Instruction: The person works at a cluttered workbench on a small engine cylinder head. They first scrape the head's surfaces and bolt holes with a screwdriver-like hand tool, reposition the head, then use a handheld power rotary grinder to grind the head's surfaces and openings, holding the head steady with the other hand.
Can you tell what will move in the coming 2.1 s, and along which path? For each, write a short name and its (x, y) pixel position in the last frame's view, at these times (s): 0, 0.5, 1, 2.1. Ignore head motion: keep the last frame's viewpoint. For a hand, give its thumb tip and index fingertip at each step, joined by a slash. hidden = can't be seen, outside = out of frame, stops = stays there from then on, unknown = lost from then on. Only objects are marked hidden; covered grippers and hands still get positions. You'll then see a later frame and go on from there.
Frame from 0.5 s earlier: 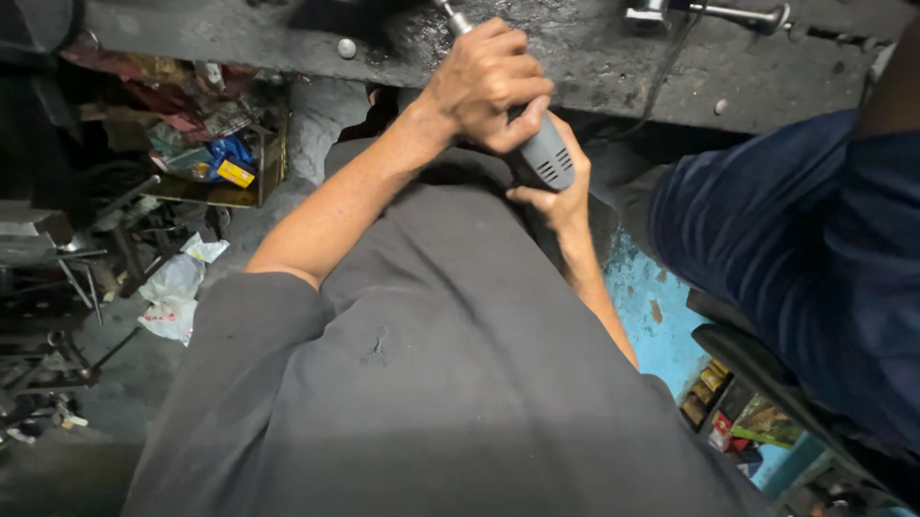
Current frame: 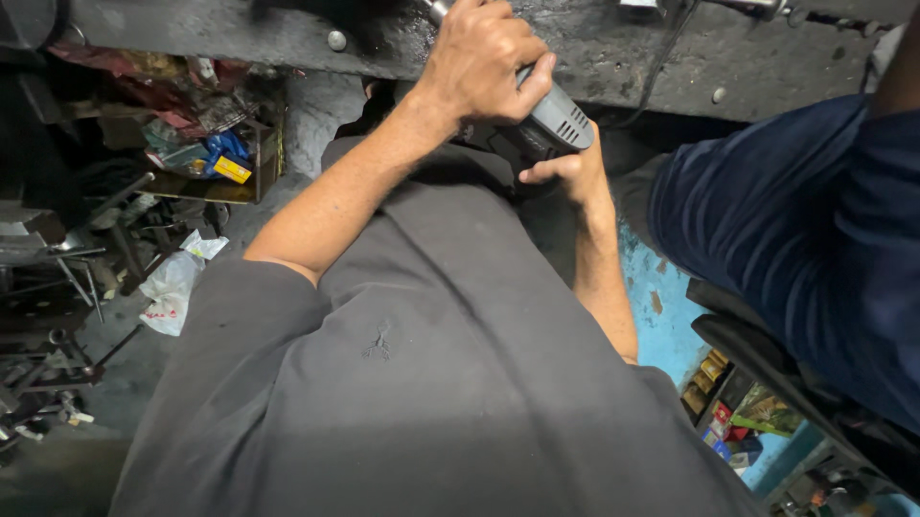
gray handheld rotary grinder: (529, 92) (488, 107) (508, 120) (484, 132)
left hand: (541, 67)/(530, 62) (510, 85)/(506, 79) (522, 112)/(520, 97) (499, 120)/(502, 103)
right hand: (536, 179)/(527, 132) (498, 180)/(508, 108) (498, 190)/(528, 111) (484, 195)/(510, 118)

